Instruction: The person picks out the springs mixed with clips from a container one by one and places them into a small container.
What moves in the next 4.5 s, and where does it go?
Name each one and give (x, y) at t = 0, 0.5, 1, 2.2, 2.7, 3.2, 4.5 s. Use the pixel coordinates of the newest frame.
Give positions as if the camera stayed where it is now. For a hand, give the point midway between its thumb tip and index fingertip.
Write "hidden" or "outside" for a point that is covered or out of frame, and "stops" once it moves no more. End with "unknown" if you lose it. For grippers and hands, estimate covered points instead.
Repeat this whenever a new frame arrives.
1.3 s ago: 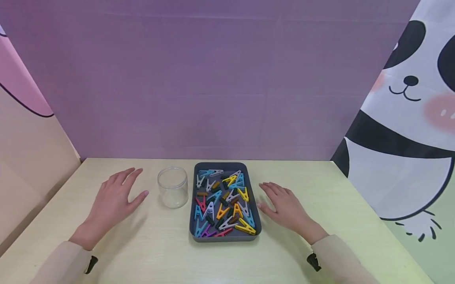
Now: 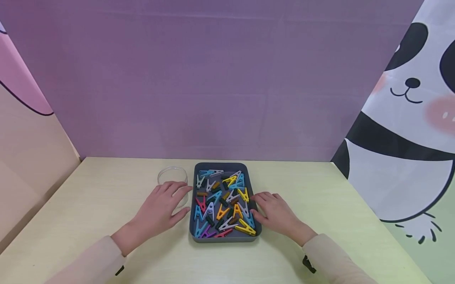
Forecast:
dark green spring: (210, 221) (210, 221) (210, 221) (210, 221) (210, 222) (210, 221) (197, 186)
left hand: (201, 196) (214, 207) (220, 215) (221, 220) (222, 219) (223, 220) (208, 187)

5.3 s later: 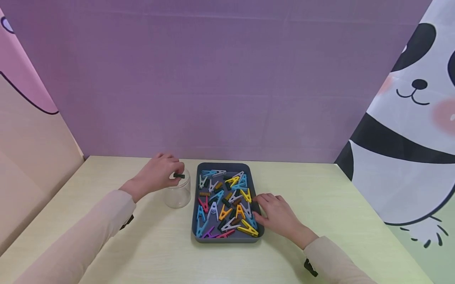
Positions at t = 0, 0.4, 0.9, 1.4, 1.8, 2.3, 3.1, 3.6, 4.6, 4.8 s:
dark green spring: (179, 176) (177, 177) (178, 179) (167, 196) stops
left hand: (191, 177) (189, 179) (190, 179) (190, 178) (193, 175) (207, 183) (228, 213) (233, 221) stops

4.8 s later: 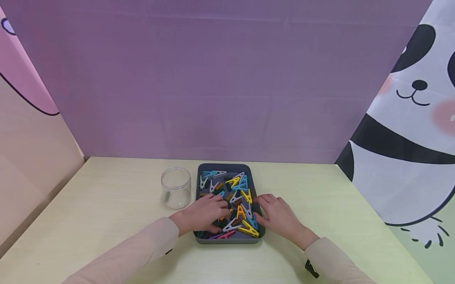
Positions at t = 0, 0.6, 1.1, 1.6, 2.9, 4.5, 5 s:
dark green spring: (220, 224) (216, 214) (209, 195) (192, 180) (176, 175) (185, 190) (185, 190)
left hand: (234, 222) (230, 213) (220, 196) (204, 180) (188, 176) (203, 177) (217, 191)

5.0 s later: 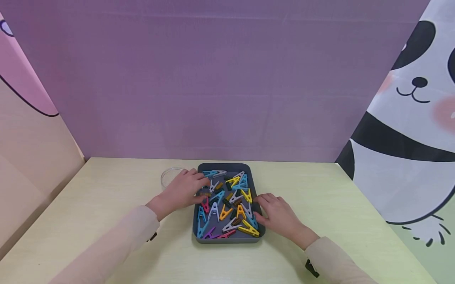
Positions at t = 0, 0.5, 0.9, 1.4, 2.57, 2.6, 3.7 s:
left hand: (217, 191) (222, 200) (223, 200) (225, 201) (227, 202) (227, 202) (223, 192)

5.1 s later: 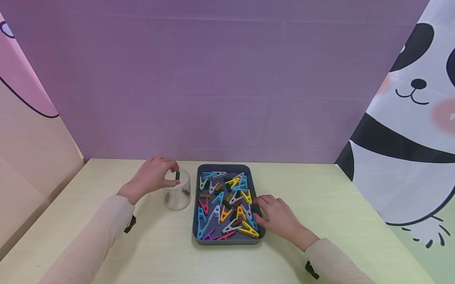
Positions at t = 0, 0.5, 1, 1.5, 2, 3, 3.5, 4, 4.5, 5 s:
dark green spring: (177, 176) (177, 177) (175, 203) (175, 203) (175, 203) (175, 203) hidden hidden hidden hidden
left hand: (189, 177) (189, 179) (188, 179) (188, 178) (190, 176) (214, 190) (219, 193) stops

